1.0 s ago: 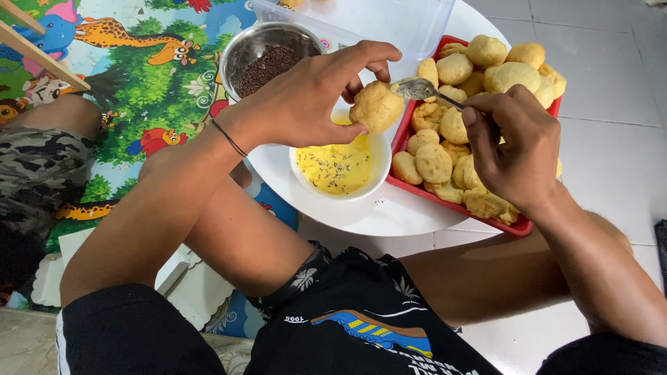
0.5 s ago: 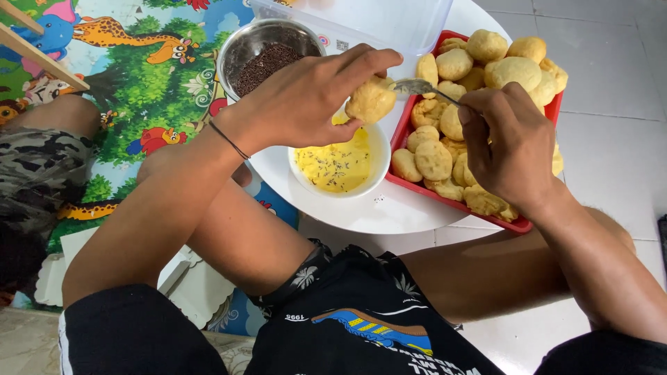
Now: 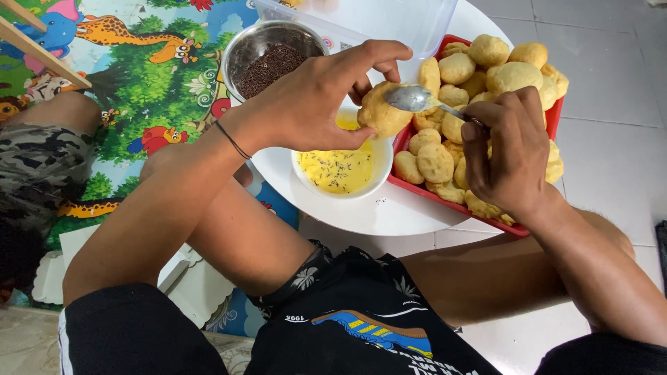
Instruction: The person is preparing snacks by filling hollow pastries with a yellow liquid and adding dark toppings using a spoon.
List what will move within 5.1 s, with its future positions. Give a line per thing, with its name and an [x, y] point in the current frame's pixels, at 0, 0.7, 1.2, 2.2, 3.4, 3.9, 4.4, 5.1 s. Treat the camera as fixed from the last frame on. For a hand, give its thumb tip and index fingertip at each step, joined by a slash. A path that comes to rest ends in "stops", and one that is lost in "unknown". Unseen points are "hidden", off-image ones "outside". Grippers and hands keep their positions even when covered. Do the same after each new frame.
round golden pastry: [384, 110] [390, 103] [385, 94] [378, 91] stops
metal spoon: [438, 104] [432, 106] [435, 107] [434, 88] [443, 85] [440, 91] [441, 86] [439, 93]
left hand: [361, 135]/[402, 55] [367, 130]/[401, 40] [362, 125]/[395, 33] [357, 108]/[397, 44] [358, 112]/[401, 49] [358, 115]/[402, 52] stops
right hand: [470, 120]/[467, 115] [447, 122]/[448, 113] [451, 129]/[452, 116] [479, 113]/[467, 101] [483, 101]/[471, 92] [479, 104]/[467, 95] [479, 102]/[468, 92] [477, 106]/[466, 98]

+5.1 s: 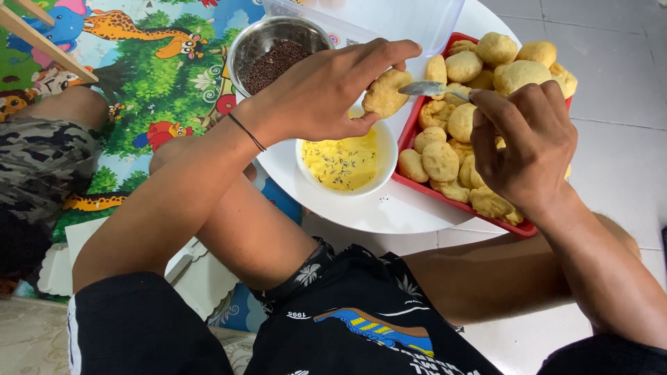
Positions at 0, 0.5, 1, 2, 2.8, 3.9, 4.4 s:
round golden pastry: [387, 93] [387, 93] [387, 94] [392, 92] [396, 94] [371, 101] [373, 88]
metal spoon: [448, 91] [451, 84] [450, 82] [450, 102] [454, 105] [522, 115] [462, 166]
left hand: [363, 113]/[410, 51] [362, 114]/[409, 52] [365, 116]/[410, 52] [368, 107]/[419, 62] [369, 109]/[422, 66] [349, 127]/[390, 64] [348, 114]/[394, 51]
right hand: [486, 105]/[475, 96] [488, 102]/[478, 92] [489, 103]/[479, 92] [476, 115]/[471, 114] [483, 117]/[479, 115] [553, 130]/[549, 122] [484, 173]/[482, 172]

